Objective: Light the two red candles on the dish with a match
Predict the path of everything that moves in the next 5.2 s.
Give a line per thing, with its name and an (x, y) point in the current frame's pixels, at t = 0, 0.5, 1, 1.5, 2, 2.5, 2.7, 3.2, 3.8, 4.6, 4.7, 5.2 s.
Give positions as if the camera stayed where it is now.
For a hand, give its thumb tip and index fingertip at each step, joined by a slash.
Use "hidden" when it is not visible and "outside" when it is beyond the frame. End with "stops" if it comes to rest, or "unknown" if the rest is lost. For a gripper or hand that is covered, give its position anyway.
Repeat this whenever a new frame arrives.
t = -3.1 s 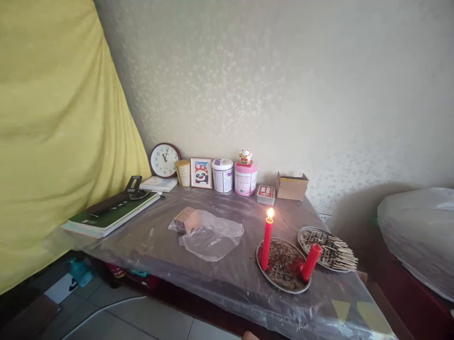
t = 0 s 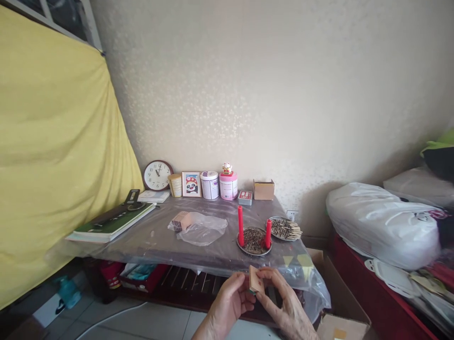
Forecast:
small brown matchbox: (254, 280) (252, 288) (254, 289) (254, 287) (255, 287) (255, 285) (255, 284) (256, 283) (255, 283) (258, 304) stops
left hand: (243, 273)/(251, 280) (245, 276)/(253, 276) (247, 281)/(254, 276) (246, 278)/(254, 272) (247, 280)/(253, 271) (248, 282)/(253, 270) (249, 281)/(253, 268) (250, 281)/(256, 268) (249, 280)/(254, 267) (252, 290)/(264, 288) (253, 290)/(265, 289) (252, 289)/(265, 293)
right hand: (259, 292)/(257, 280) (257, 303)/(253, 284) (259, 305)/(254, 287) (261, 301)/(253, 281) (261, 300)/(254, 281) (261, 297)/(255, 277) (261, 293)/(256, 273) (259, 292)/(257, 271) (259, 293)/(257, 273) (268, 283)/(267, 288) stops

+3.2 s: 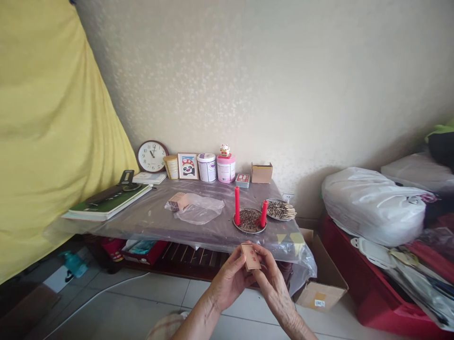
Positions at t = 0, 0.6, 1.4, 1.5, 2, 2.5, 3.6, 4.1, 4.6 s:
small brown matchbox: (250, 257) (250, 257) (252, 274) (253, 275) (252, 273) (249, 274) (249, 282) stops
left hand: (245, 255)/(251, 244) (244, 254)/(250, 243) (247, 263)/(258, 261) (247, 263)/(259, 262) (247, 262)/(259, 265) (247, 264)/(258, 267) (250, 268)/(260, 271) (251, 269)/(260, 275) (253, 269)/(261, 277)
right hand: (254, 264)/(252, 246) (253, 265)/(252, 248) (263, 257)/(261, 261) (262, 257)/(261, 262) (262, 256)/(262, 261) (261, 259)/(262, 265) (261, 272)/(255, 276) (261, 273)/(255, 278) (263, 278)/(260, 283)

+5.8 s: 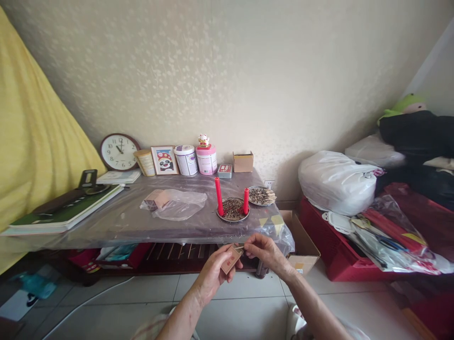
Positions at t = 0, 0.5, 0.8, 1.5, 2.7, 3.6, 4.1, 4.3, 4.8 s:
wooden match: (240, 247) (243, 236) (240, 238) hidden hidden hidden hidden hidden hidden
left hand: (232, 250)/(242, 248) (230, 247)/(232, 236) (228, 245)/(230, 234) (230, 244)/(229, 234) (229, 246)/(229, 238) (230, 246)/(229, 242) stops
right hand: (244, 245)/(248, 248) (256, 231)/(258, 236) (247, 239)/(247, 239) (234, 261)/(235, 239) (230, 268)/(231, 240) (231, 269)/(231, 244) stops

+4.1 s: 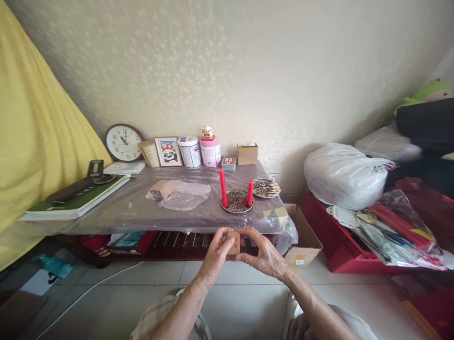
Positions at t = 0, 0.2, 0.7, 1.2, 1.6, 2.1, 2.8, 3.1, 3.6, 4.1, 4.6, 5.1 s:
small brown matchbox: (233, 244) (234, 243) (234, 244) (235, 244) (234, 244) (235, 244) (234, 243) (234, 243) (241, 234) stops
left hand: (234, 237)/(234, 233) (234, 236)/(234, 234) (235, 236)/(234, 234) (234, 236)/(234, 235) (234, 236)/(234, 235) (234, 236)/(234, 235) (235, 236)/(234, 235) (234, 236)/(233, 234) (230, 233)/(231, 222) (237, 241)/(237, 225) stops
right hand: (235, 259)/(236, 237) (235, 257)/(236, 235) (235, 258)/(236, 237) (236, 258)/(237, 237) (235, 258)/(236, 237) (235, 258)/(236, 236) (235, 257)/(236, 237) (235, 258)/(236, 236) (246, 243)/(245, 227) stops

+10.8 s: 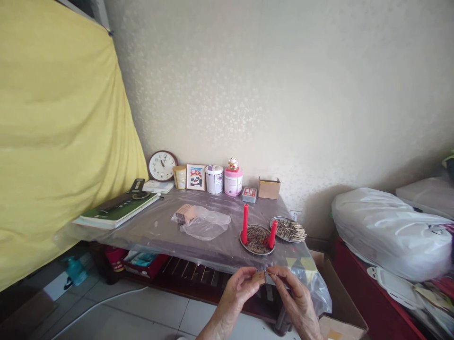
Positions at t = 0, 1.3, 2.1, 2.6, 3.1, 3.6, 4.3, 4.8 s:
small brown matchbox: (258, 278) (254, 269) (256, 274) (253, 269) stops
wooden match: (266, 271) (267, 264) (276, 268) (265, 266) (265, 267) (280, 264) (289, 262) (288, 256)
left hand: (258, 282)/(259, 272) (252, 272)/(255, 266) (249, 270)/(252, 268) (250, 270)/(252, 266) (250, 271)/(252, 267) (245, 266)/(248, 264) stops
right hand: (274, 276)/(269, 273) (277, 267)/(274, 263) (279, 269)/(273, 266) (275, 276)/(271, 268) (276, 274)/(268, 271) (287, 270)/(284, 268) (297, 267)/(297, 264) (298, 262)/(299, 262)

